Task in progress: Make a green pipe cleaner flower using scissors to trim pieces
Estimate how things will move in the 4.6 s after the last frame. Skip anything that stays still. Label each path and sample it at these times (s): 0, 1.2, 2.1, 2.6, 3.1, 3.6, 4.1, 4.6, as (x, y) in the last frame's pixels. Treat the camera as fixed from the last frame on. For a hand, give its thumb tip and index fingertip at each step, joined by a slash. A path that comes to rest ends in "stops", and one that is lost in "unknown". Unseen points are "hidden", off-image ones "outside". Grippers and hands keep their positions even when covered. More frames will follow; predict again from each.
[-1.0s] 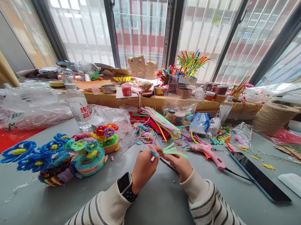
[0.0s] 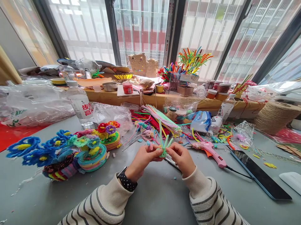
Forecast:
light green pipe cleaner flower: (164, 152) (164, 153) (164, 152) (163, 156) (164, 161) (164, 153) (163, 150) (163, 150)
left hand: (164, 150)/(165, 153) (164, 149)/(163, 151) (165, 152)/(166, 151) (167, 156)/(163, 152) (167, 162)/(165, 156) (165, 155)/(160, 150) (162, 149)/(158, 145) (162, 149)/(158, 145)
right hand: (166, 149)/(170, 155) (168, 148)/(168, 152) (168, 148)/(167, 151) (167, 149)/(168, 156) (166, 151)/(167, 158) (169, 147)/(167, 150) (170, 149)/(170, 148) (170, 149)/(170, 148)

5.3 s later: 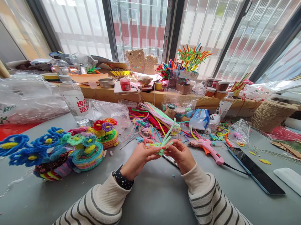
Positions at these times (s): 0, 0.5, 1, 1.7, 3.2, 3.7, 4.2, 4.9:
right hand: (169, 147)/(169, 146) (165, 148)/(167, 148) (166, 151)/(162, 151) (166, 150)/(162, 150) (166, 148)/(167, 151) (165, 146)/(166, 153) (168, 149)/(164, 149) (166, 150)/(165, 151)

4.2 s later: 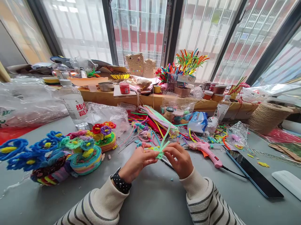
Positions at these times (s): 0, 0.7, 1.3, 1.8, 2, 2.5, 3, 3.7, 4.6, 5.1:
left hand: (160, 152)/(153, 149) (160, 152)/(152, 148) (159, 152)/(151, 146) (156, 153)/(159, 153) (158, 154)/(159, 152) (160, 150)/(151, 144) (160, 151)/(153, 148) (161, 153)/(156, 153) (161, 151)/(156, 144) (160, 150)/(154, 144)
right hand: (166, 152)/(162, 152) (164, 154)/(163, 155) (164, 153)/(164, 154) (162, 152)/(164, 155) (164, 151)/(165, 154) (166, 153)/(161, 150) (164, 150)/(164, 155) (165, 151)/(163, 154) (167, 147)/(168, 149) (167, 147)/(167, 149)

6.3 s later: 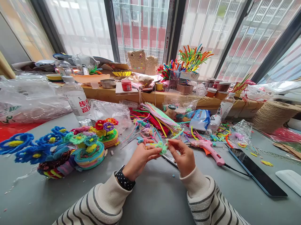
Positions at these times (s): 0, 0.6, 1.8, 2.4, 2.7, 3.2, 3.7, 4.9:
right hand: (169, 146)/(167, 142) (171, 149)/(163, 144) (166, 147)/(167, 149) (169, 146)/(166, 145) (170, 147)/(164, 145) (168, 150)/(164, 149) (167, 149)/(165, 150) (168, 150)/(163, 148)

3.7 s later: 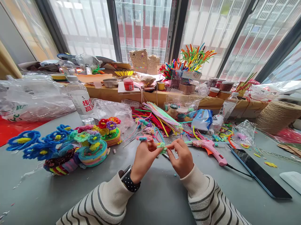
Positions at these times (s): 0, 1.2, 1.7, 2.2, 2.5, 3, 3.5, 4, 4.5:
left hand: (164, 148)/(155, 145) (164, 147)/(155, 141) (165, 148)/(155, 141) (163, 150)/(163, 149) (165, 153)/(164, 149) (166, 148)/(157, 141) (166, 149)/(156, 141) (165, 146)/(157, 138) (168, 153)/(162, 141)
right hand: (169, 149)/(167, 149) (170, 149)/(165, 147) (170, 148)/(166, 149) (167, 148)/(167, 149) (167, 148)/(169, 152) (169, 147)/(168, 152) (169, 148)/(169, 154) (169, 145)/(167, 148) (173, 142)/(173, 152)

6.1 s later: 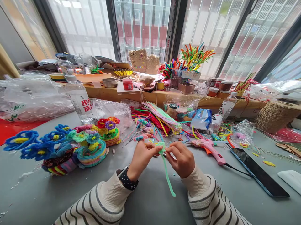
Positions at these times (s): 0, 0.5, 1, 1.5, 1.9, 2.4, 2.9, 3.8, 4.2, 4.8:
left hand: (163, 146)/(154, 137) (163, 150)/(156, 140) (163, 144)/(153, 136) (163, 143)/(154, 136) (168, 151)/(160, 141) (164, 149)/(159, 141) (164, 147)/(158, 147) (164, 147)/(157, 151) (166, 149)/(153, 143) (165, 149)/(157, 146)
right hand: (167, 150)/(166, 153) (164, 151)/(170, 156) (165, 145)/(166, 152) (166, 144)/(166, 151) (167, 144)/(170, 150) (168, 145)/(170, 151) (168, 145)/(168, 151) (170, 149)/(166, 149) (167, 150)/(170, 153) (168, 147)/(171, 153)

